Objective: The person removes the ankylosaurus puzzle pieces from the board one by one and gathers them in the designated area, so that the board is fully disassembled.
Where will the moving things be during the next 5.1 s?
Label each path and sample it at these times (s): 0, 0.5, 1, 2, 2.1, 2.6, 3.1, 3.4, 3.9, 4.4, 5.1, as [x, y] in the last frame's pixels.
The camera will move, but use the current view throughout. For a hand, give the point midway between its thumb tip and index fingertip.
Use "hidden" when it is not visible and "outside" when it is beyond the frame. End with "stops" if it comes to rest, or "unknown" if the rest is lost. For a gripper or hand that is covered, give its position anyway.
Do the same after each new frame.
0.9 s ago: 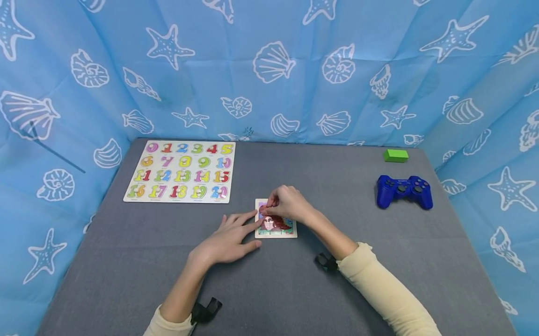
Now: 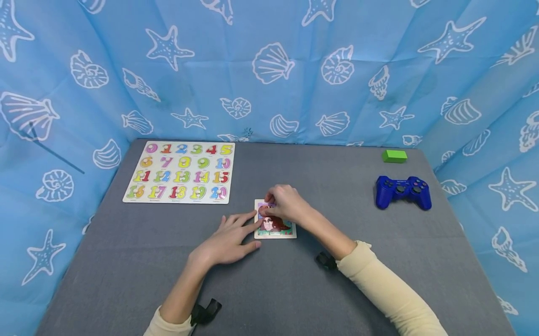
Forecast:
pink and red corner puzzle piece: [264, 208] [264, 208] [264, 208] [265, 206] [265, 207] [265, 208] [265, 207] [264, 207] [264, 207] [265, 206] [298, 198]
right hand: [269, 209] [269, 209] [270, 212] [270, 209] [270, 211] [268, 209] [270, 209] [270, 209] [268, 208] [268, 206] [302, 195]

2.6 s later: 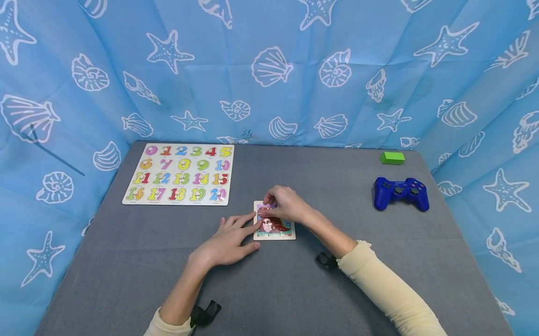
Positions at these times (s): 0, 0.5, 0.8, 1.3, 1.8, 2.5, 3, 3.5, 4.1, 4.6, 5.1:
pink and red corner puzzle piece: [264, 209] [264, 208] [263, 208] [263, 208] [264, 207] [297, 199] [311, 201] [311, 202] hidden hidden [311, 200]
right hand: [267, 210] [269, 210] [269, 210] [267, 210] [267, 208] [301, 197] [316, 198] [316, 199] [300, 203] [279, 209] [272, 211]

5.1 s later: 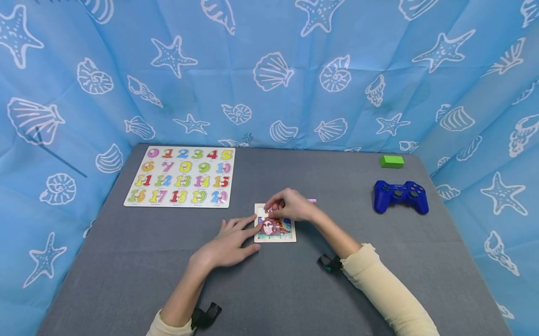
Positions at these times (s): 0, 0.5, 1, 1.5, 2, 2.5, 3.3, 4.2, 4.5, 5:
pink edge puzzle piece: [275, 209] [274, 209] [275, 210] [275, 208] [292, 206] [320, 201] [325, 202] hidden hidden [326, 203]
right hand: [273, 213] [273, 214] [273, 214] [277, 209] [295, 206] [323, 202] [329, 202] [323, 203] [311, 208] [292, 214]

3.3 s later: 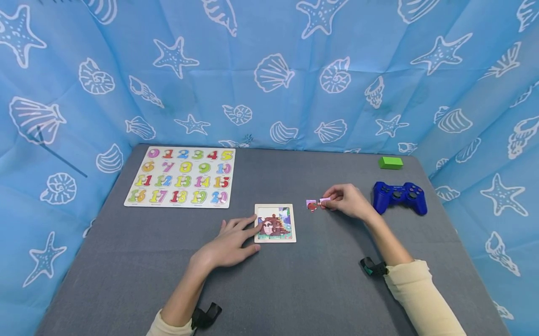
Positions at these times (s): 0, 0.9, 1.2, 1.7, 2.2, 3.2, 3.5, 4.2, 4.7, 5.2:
purple and white corner puzzle piece: [286, 213] [286, 213] [286, 213] [286, 213] [285, 213] [283, 211] [284, 212] [314, 208] [333, 204] [339, 205]
right hand: [329, 203] [323, 203] [311, 208] [292, 214] [286, 217] [285, 213] [287, 214] [319, 206] [339, 202] [344, 203]

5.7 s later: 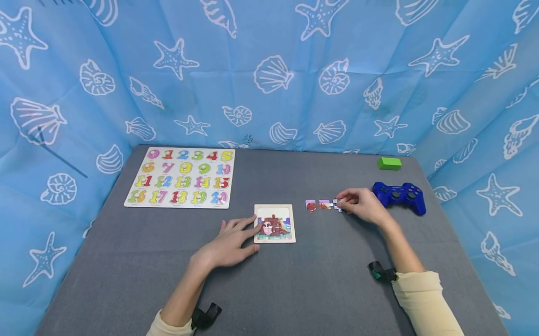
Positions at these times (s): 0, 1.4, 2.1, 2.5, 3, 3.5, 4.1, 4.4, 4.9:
dinosaur face edge puzzle piece: [264, 223] [264, 223] [264, 223] [263, 222] [262, 222] [263, 221] [265, 221] [273, 218] [296, 217]
right hand: [343, 203] [323, 202] [279, 215] [268, 220] [266, 222] [267, 222] [269, 219] [277, 215] [300, 214]

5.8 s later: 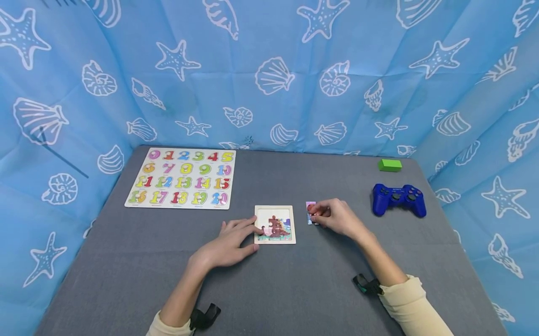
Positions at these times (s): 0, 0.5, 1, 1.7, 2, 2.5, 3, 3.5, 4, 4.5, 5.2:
red-brown dinosaur body puzzle piece: [275, 224] [275, 224] [275, 224] [275, 224] [275, 223] [275, 223] [274, 222] [275, 222] [276, 221] [291, 218] [325, 215]
right hand: [317, 217] [318, 218] [313, 212] [282, 221] [279, 222] [279, 224] [279, 224] [280, 223] [281, 221] [296, 217] [330, 215]

